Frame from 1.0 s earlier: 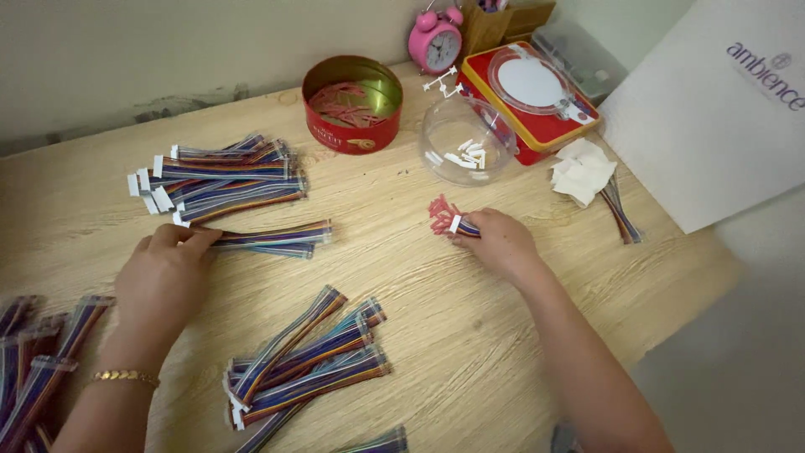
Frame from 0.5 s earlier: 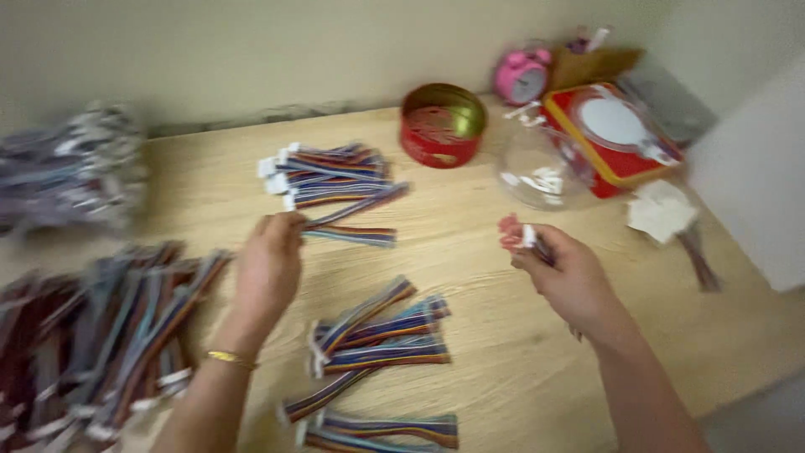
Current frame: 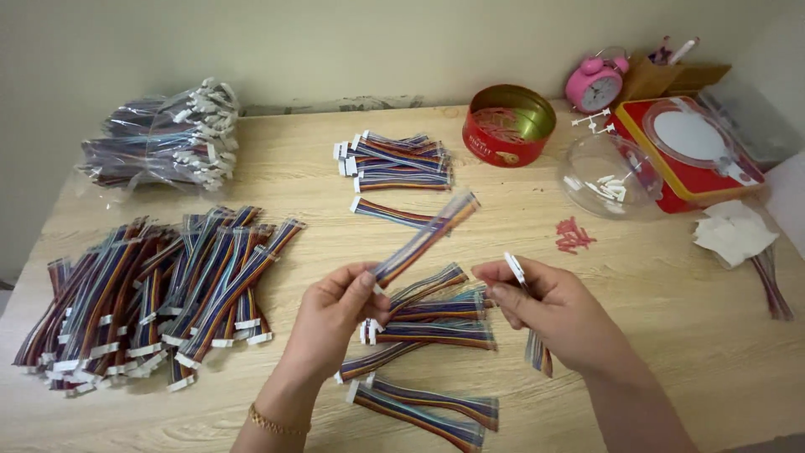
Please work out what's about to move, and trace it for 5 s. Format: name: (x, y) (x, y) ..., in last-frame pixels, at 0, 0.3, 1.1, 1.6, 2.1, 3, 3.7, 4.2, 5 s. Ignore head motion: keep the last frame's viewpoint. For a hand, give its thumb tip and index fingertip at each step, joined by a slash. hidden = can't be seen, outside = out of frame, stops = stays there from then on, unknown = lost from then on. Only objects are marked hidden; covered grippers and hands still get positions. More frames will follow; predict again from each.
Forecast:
rainbow ribbon cable with white connector: (424, 240) (447, 284) (463, 289) (451, 292) (464, 309) (494, 323) (484, 322) (481, 320) (489, 321)
rainbow ribbon cable with white connector: (532, 315) (549, 303) (574, 333) (504, 336) (457, 339) (449, 368) (446, 362) (455, 357) (455, 358)
left hand: (367, 277)/(380, 270) (373, 307)/(389, 305) (386, 303)/(395, 300) (395, 311)/(407, 301) (400, 320)/(399, 293) (412, 338)/(404, 308) (413, 339)/(396, 304) (412, 336)/(390, 303) (415, 328)/(386, 307)
right hand: (495, 292)/(479, 273) (515, 272)/(510, 269) (546, 296)/(539, 294) (468, 338)/(467, 298) (433, 347)/(424, 304) (436, 361)/(416, 326) (426, 363)/(407, 317) (435, 361)/(419, 322) (430, 360)/(423, 316)

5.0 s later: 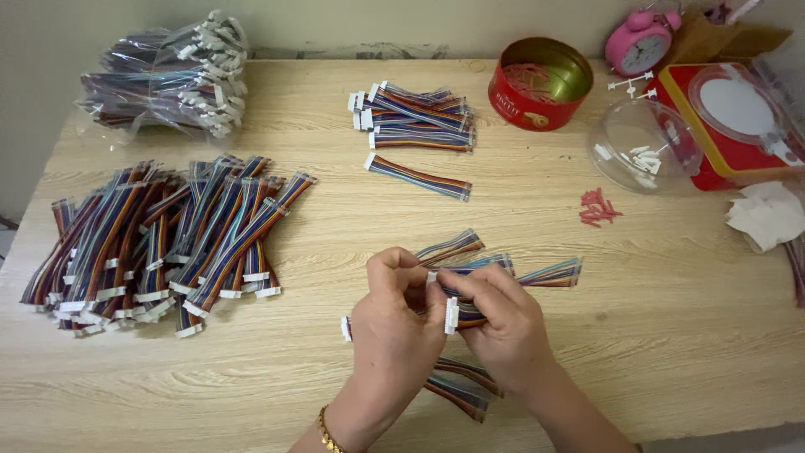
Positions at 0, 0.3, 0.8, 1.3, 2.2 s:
left hand: (436, 282)/(408, 259) (437, 285)/(412, 262) (439, 286)/(422, 279) (431, 273)/(412, 263) (432, 288)/(410, 265)

